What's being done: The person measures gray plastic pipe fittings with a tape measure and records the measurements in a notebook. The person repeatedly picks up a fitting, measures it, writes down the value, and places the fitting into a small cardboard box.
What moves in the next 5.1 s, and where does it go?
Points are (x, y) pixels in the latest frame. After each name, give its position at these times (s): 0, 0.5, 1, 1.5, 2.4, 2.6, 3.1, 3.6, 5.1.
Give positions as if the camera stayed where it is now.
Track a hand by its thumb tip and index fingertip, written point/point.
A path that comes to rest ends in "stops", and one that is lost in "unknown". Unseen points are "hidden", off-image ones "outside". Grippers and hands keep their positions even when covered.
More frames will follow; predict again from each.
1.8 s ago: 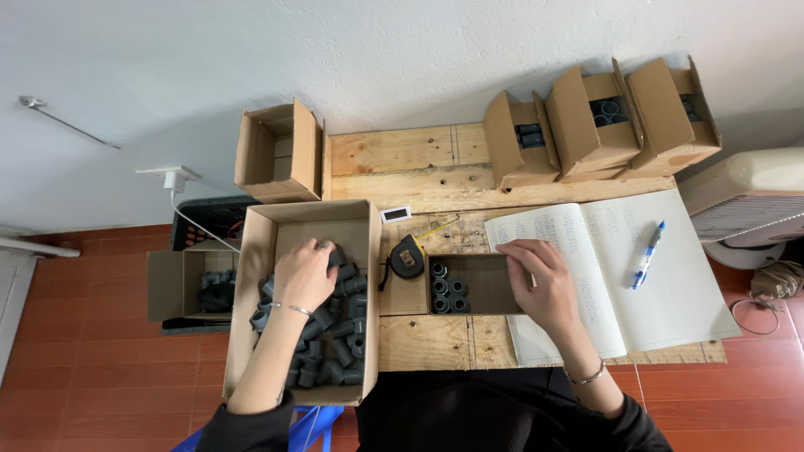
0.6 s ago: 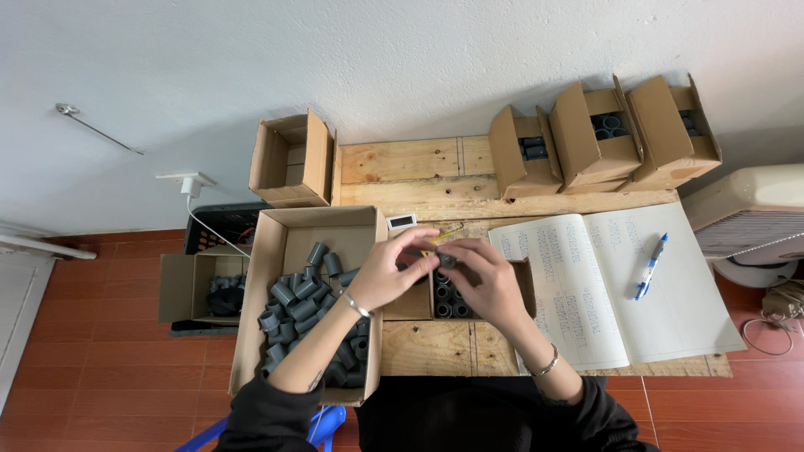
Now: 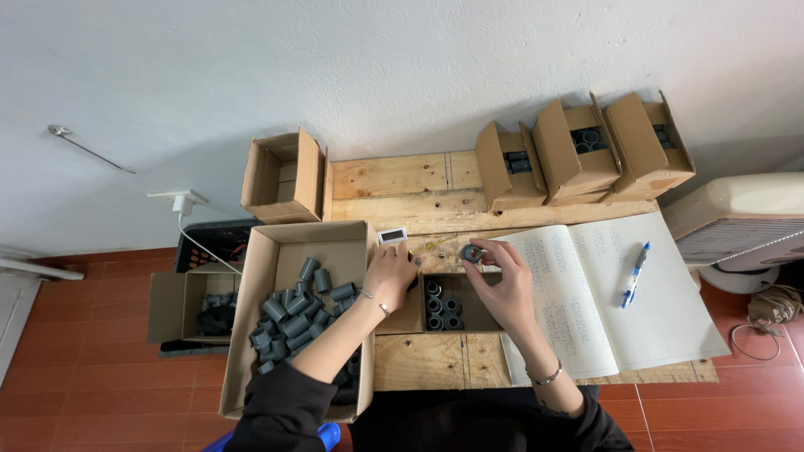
black and yellow tape measure: (410, 271) (428, 306) (422, 308) (420, 311) (421, 310) (422, 310) (428, 311) stops
left hand: (399, 282)/(415, 257) (433, 334)/(439, 265) (422, 329)/(439, 276) (423, 330)/(439, 276) (422, 331)/(439, 277) (423, 331)/(439, 277) (431, 334)/(443, 275) stops
right hand: (466, 264)/(474, 242) (468, 264)/(478, 242) (466, 261)/(472, 244) (466, 261)/(471, 244) (467, 262)/(471, 244) (467, 262)/(471, 244) (472, 258)/(477, 237) (474, 257)/(477, 241) (492, 253)/(488, 244)

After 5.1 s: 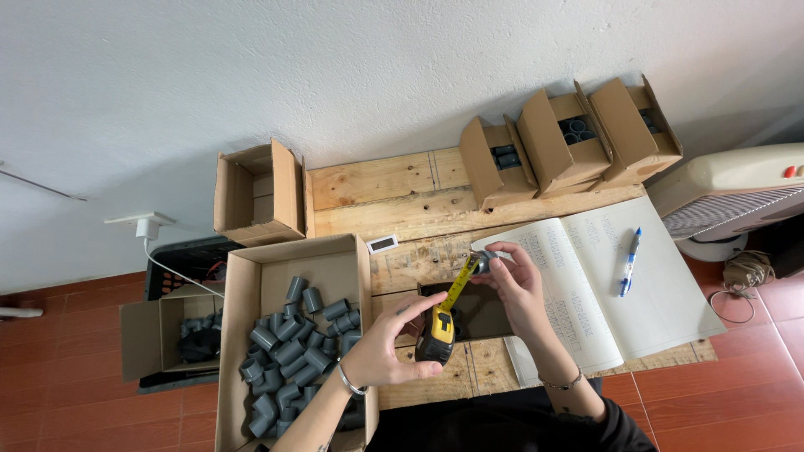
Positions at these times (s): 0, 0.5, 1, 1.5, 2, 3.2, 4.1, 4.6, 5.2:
right hand: (493, 262)/(487, 251) (495, 262)/(478, 257) (495, 262)/(476, 256) (495, 263)/(476, 257) (487, 267)/(491, 257) (475, 278)/(483, 255) stops

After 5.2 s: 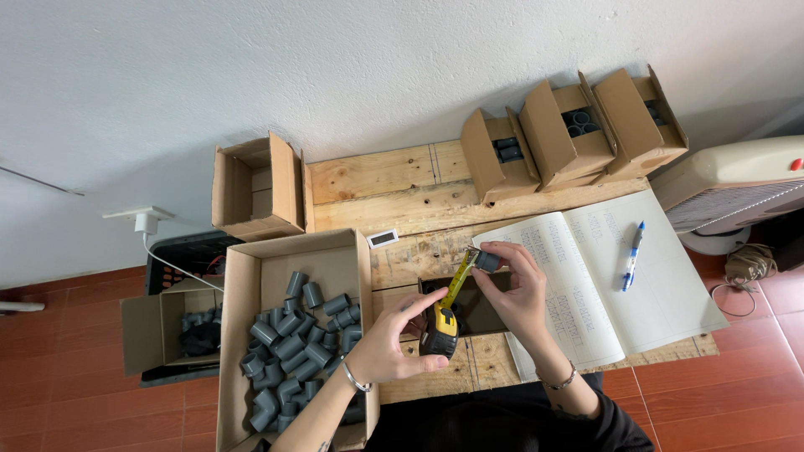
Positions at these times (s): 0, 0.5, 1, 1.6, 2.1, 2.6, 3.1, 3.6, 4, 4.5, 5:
black and yellow tape measure: (440, 333) (440, 333) (431, 323) (402, 273) stops
gray plastic pipe elbow: (487, 261) (487, 261) (485, 260) (481, 275) (470, 288) (451, 291) stops
blue and white pen: (633, 256) (633, 256) (633, 256) (633, 256) (633, 256) (633, 256) (633, 256) (641, 259) (639, 243) (655, 237) (664, 240)
left hand: (447, 362)/(449, 290) (447, 361)/(449, 289) (435, 355)/(439, 283) (402, 289)/(406, 246) (424, 293)/(433, 265) (441, 330)/(442, 275) (440, 329)/(439, 278) (444, 334)/(439, 270) stops
right hand: (475, 268)/(482, 250) (475, 268)/(481, 250) (477, 269)/(488, 255) (479, 281)/(473, 263) (469, 292)/(471, 281) (453, 291)/(457, 291) (471, 282)/(464, 278) (639, 251)/(636, 230) (639, 239)/(641, 226) (628, 234)/(623, 235) (635, 234)/(630, 236)

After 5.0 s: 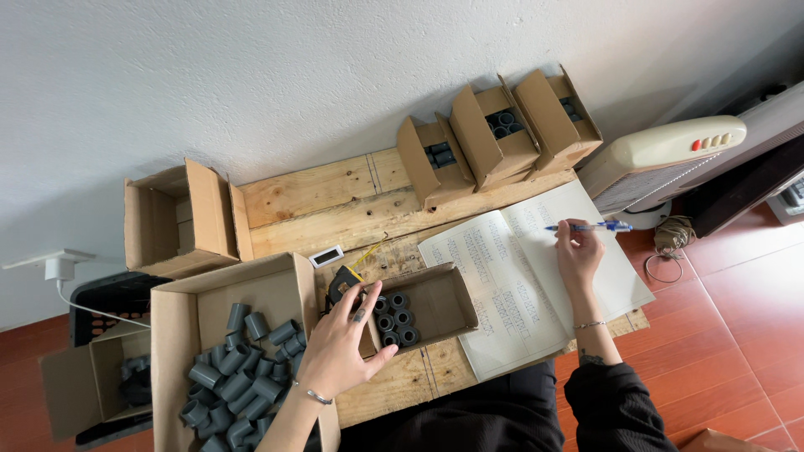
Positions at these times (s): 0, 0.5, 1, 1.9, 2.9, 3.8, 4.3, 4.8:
black and yellow tape measure: (343, 286) (343, 286) (343, 286) (343, 286) (343, 286) (377, 314) (388, 333) (385, 333)
gray plastic pipe elbow: hidden hidden hidden hidden (393, 295) (426, 257) stops
blue and white pen: (588, 227) (562, 245) stops
left hand: (394, 347)/(380, 282) (395, 346)/(379, 283) (377, 333)/(374, 288) (283, 362)/(278, 345) (353, 302)/(355, 279) (387, 338)/(380, 277) (398, 359)/(398, 300) (391, 355)/(396, 300)
right hand: (565, 223)/(561, 224) (583, 240)/(565, 226) (542, 240)/(525, 233) (432, 290)/(419, 293) (388, 312)/(382, 283) (421, 268)/(426, 243) (423, 265)/(430, 240) (423, 264)/(424, 244)

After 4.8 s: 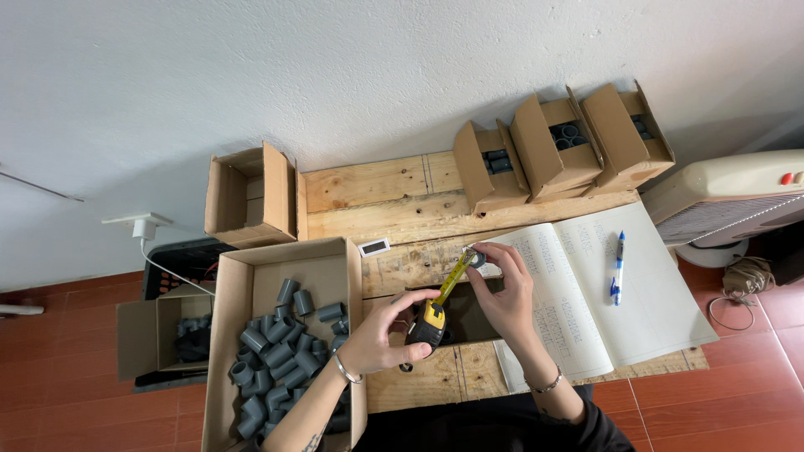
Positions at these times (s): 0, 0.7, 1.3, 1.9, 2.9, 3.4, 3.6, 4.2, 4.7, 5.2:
right hand: (470, 266)/(474, 247) (470, 267)/(474, 248) (470, 269)/(478, 243) (473, 267)/(476, 246) (473, 268)/(476, 246) (482, 267)/(492, 252) (494, 261)/(484, 249) (493, 261)/(478, 251) (493, 261)/(477, 251) (482, 266)/(488, 254)

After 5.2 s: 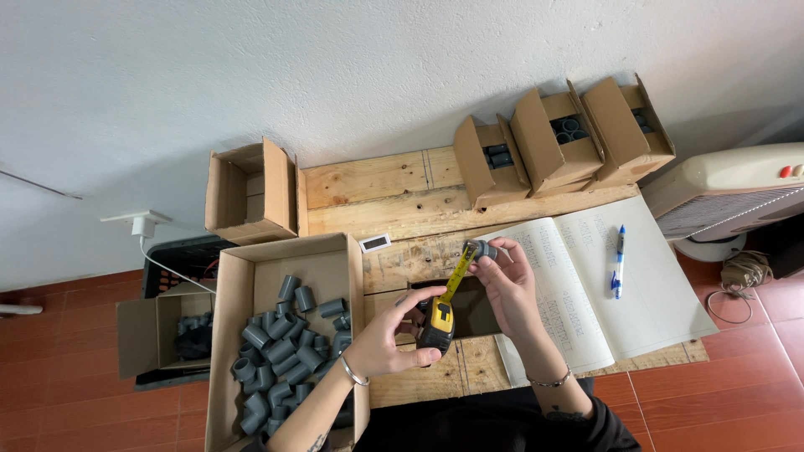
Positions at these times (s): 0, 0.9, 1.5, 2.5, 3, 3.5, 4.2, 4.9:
black and yellow tape measure: (437, 326) (438, 325) (438, 326) (438, 325) (439, 325) (439, 326) (386, 271) (392, 277)
gray plastic pipe elbow: (482, 251) (482, 256) (482, 257) (486, 255) (485, 257) (485, 257) (479, 264) (457, 302)
left hand: (440, 353)/(447, 292) (442, 352)/(446, 287) (442, 352)/(446, 287) (442, 350)/(446, 288) (442, 350)/(448, 288) (442, 350)/(448, 288) (397, 296)/(396, 255) (422, 300)/(422, 284)
right hand: (484, 260)/(490, 248) (473, 268)/(483, 246) (473, 268)/(484, 246) (474, 263)/(481, 241) (474, 264)/(481, 243) (474, 264)/(482, 244) (475, 273)/(474, 252) (461, 308)/(450, 294)

